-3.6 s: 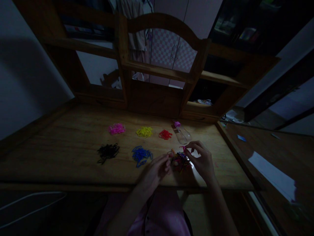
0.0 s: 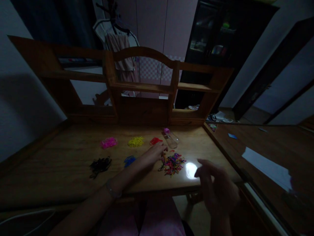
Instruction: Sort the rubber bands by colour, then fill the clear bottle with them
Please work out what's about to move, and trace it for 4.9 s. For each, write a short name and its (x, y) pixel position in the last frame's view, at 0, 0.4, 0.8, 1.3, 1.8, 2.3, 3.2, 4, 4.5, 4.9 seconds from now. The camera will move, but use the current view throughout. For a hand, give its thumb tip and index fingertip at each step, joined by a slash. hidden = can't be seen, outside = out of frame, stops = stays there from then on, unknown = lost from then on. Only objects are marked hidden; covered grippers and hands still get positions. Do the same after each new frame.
yellow rubber band: hidden hidden hidden hidden hidden hidden (162, 150) (134, 139) hidden hidden
left hand: (164, 156)/(167, 153) (163, 155)/(165, 155) (164, 153)/(163, 155) (164, 153)/(164, 154) (166, 153)/(165, 154) (166, 153)/(165, 154) (164, 150)/(161, 151) (135, 137)/(132, 140) (146, 138)/(149, 139) (155, 142)/(154, 139)
right hand: (203, 175)/(201, 168) (191, 158)/(189, 157) stops

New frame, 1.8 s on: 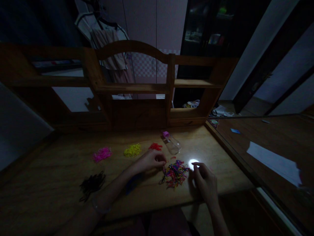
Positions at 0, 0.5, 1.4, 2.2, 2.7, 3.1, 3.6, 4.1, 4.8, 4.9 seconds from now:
yellow rubber band: hidden hidden (162, 161) (130, 148) hidden hidden hidden hidden hidden hidden
left hand: (166, 163)/(166, 164) (167, 164)/(165, 164) (163, 161)/(160, 161) (130, 147)/(128, 150) (143, 147)/(146, 148) (153, 150)/(153, 147) (168, 166)/(173, 168) (170, 169)/(172, 168) (169, 164)/(170, 164) (168, 163)/(169, 163)

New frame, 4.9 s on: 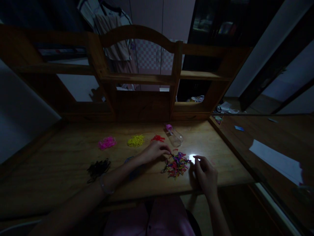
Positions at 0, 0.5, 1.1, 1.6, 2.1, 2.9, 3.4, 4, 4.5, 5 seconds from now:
black rubber band: (172, 155) (116, 154) hidden hidden hidden hidden hidden hidden hidden hidden
black rubber band: hidden (163, 171) (163, 171) (163, 171) (163, 169) (158, 168) (100, 158) hidden hidden hidden
left hand: (171, 154)/(171, 154) (109, 155)/(113, 154) (138, 164)/(142, 161) (161, 161)/(165, 160) (162, 170)/(165, 170) (152, 169)/(154, 171) (101, 162)/(97, 161) (129, 162)/(125, 164) (172, 168)/(177, 166) (172, 166)/(178, 159)

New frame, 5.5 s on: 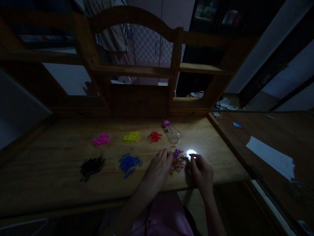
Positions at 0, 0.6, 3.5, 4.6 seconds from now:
red rubber band: hidden (162, 152) (162, 161) hidden
left hand: (169, 165)/(174, 162) (162, 155)/(162, 155) (161, 161)/(161, 156) (156, 156)/(160, 154)
right hand: (192, 159)/(190, 157) (192, 159)/(191, 157) (158, 152)/(157, 147) (165, 157)/(163, 155)

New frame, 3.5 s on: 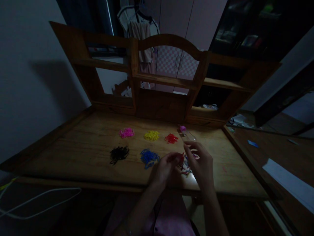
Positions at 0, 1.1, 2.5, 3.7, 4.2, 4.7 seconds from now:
red rubber band: (181, 159) hidden hidden (178, 160) (184, 150) (172, 136)
left hand: (181, 158)/(180, 154) (176, 154)/(179, 152) (175, 155)/(180, 152) (176, 162)/(180, 151) (176, 158)/(180, 152) (167, 152)/(173, 147)
right hand: (183, 147)/(181, 144) (184, 155)/(183, 153) (178, 160)/(175, 158) (182, 160)/(179, 161) (186, 149)/(184, 150) (174, 136)/(174, 135)

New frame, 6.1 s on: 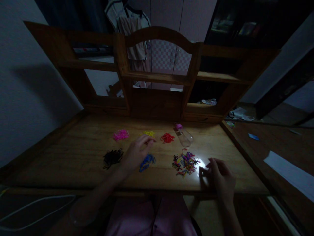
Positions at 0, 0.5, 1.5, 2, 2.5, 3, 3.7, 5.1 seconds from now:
blue rubber band: hidden hidden hidden (189, 151) (192, 153) (166, 150) (136, 159) hidden
red rubber band: hidden hidden hidden hidden hidden hidden (196, 152) (173, 141)
left hand: (153, 142)/(157, 142) (177, 158)/(178, 160) (190, 154)/(193, 155) (188, 151)/(189, 152) (192, 154)/(194, 153) (165, 151)/(166, 151) (135, 163)/(134, 161) (132, 162)/(131, 160)
right hand: (213, 161)/(210, 163) (211, 163)/(209, 164) (210, 163)/(208, 164) (210, 163)/(208, 165) (198, 161)/(198, 159) (188, 155)/(186, 154) (199, 151)/(199, 150) (178, 142)/(176, 141)

